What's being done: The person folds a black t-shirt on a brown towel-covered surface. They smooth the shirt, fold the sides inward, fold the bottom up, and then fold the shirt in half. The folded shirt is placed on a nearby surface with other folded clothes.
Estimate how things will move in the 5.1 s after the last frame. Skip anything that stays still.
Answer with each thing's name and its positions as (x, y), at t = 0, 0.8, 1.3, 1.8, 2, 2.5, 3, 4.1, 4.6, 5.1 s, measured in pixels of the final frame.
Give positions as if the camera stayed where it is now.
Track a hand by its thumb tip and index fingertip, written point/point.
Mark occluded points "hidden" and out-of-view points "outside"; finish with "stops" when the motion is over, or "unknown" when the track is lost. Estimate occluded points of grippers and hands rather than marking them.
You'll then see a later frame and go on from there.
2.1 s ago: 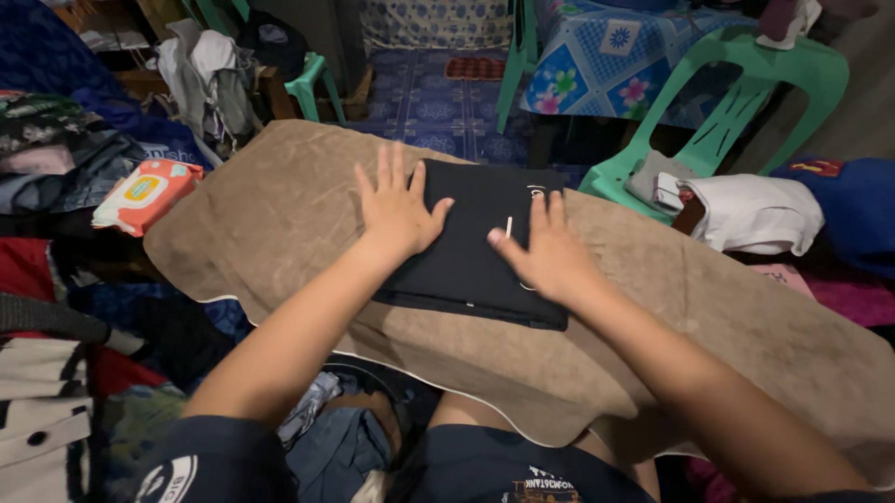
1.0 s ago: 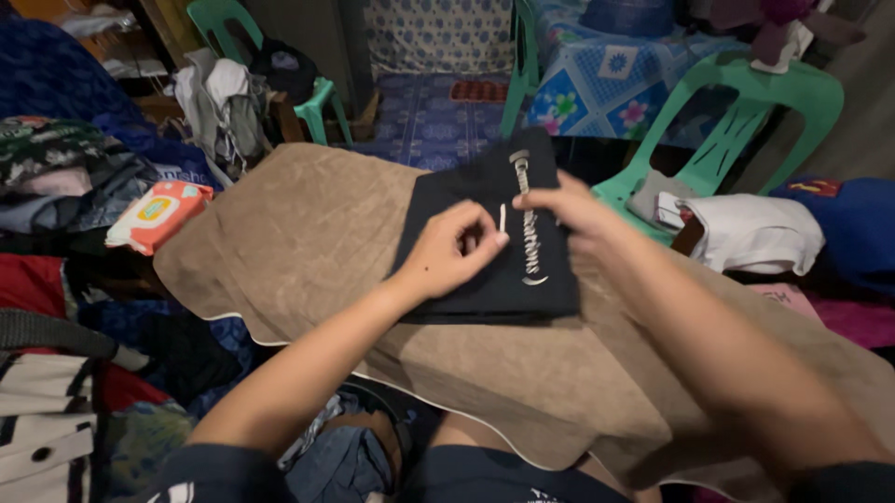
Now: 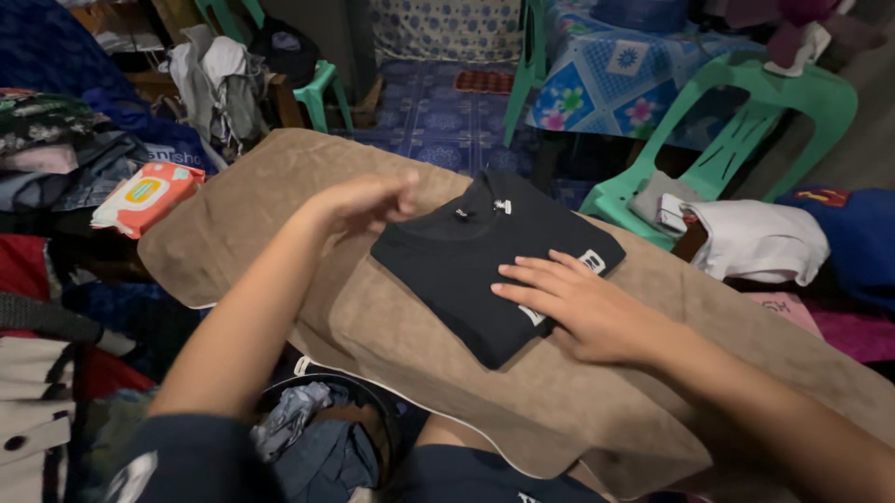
folded black t-shirt with white lettering: (492, 265) (496, 267) (488, 269) (496, 264) (542, 267) (688, 326) (649, 309) (661, 278) stops
left hand: (410, 174)/(411, 211) (410, 228)/(400, 200) (494, 238)/(478, 189) (418, 242)/(389, 225) (460, 197)/(467, 207) (618, 222)/(611, 231) (590, 215)/(579, 201) (793, 367)/outside outside outside
right hand: (562, 330)/(497, 290) (528, 285)/(508, 247) (542, 242)/(543, 213) (547, 212)/(555, 228) (615, 222)/(601, 238) (791, 328)/(769, 314) (784, 349)/(800, 308) (824, 358)/(833, 330) outside outside

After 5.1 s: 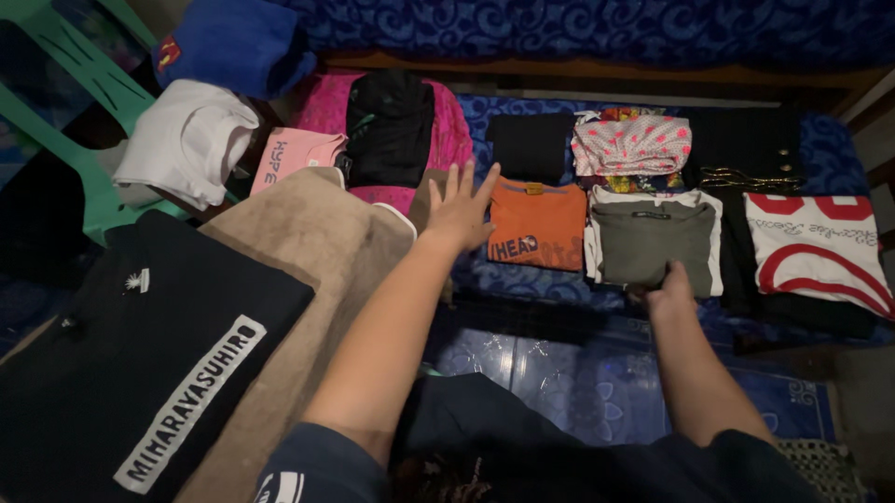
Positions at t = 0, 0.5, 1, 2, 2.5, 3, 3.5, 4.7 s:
stack of folded shirts with olive green top: (654, 243) (649, 238) (649, 234) (649, 230) (607, 128) (372, 103) (53, 268) (85, 394)
left hand: (494, 229)/(495, 163) (469, 239)/(467, 175) (475, 238)/(475, 177) (477, 240)/(473, 181) (456, 154)/(493, 214) (334, 67)/(356, 55) outside outside
right hand: (673, 256)/(674, 278) (672, 249)/(658, 250) (675, 242)/(660, 237) (668, 228)/(657, 225) (643, 126)/(624, 114) (453, 73)/(422, 63) (103, 141)/(121, 120) (169, 249)/(171, 205)

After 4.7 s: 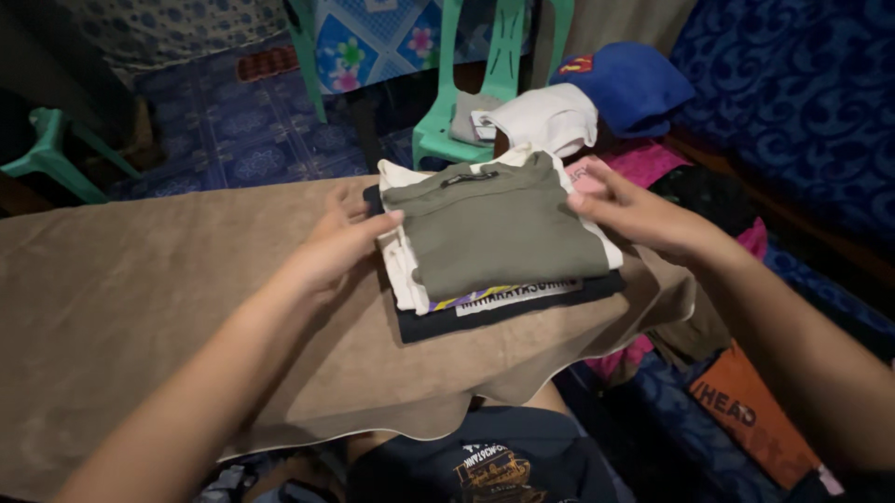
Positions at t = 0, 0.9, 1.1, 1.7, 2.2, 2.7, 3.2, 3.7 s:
folded black t-shirt with white lettering: (489, 307) (612, 308) (722, 370) (816, 493) (813, 480) hidden hidden hidden
stack of folded shirts with olive green top: (496, 231) (694, 227) (841, 316) outside outside outside hidden hidden
left hand: (398, 213)/(379, 201) (616, 180)/(608, 173) (769, 258)/(715, 227) (890, 466)/(866, 448) (841, 348)/(790, 324) (748, 297)/(767, 263) (571, 180)/(565, 145) (229, 245)/(208, 214)
right hand: (574, 194)/(578, 168) (747, 243)/(719, 221) (887, 354)/(852, 345) outside outside (818, 343)/(835, 326) (617, 184)/(611, 155) (325, 263)/(300, 251)

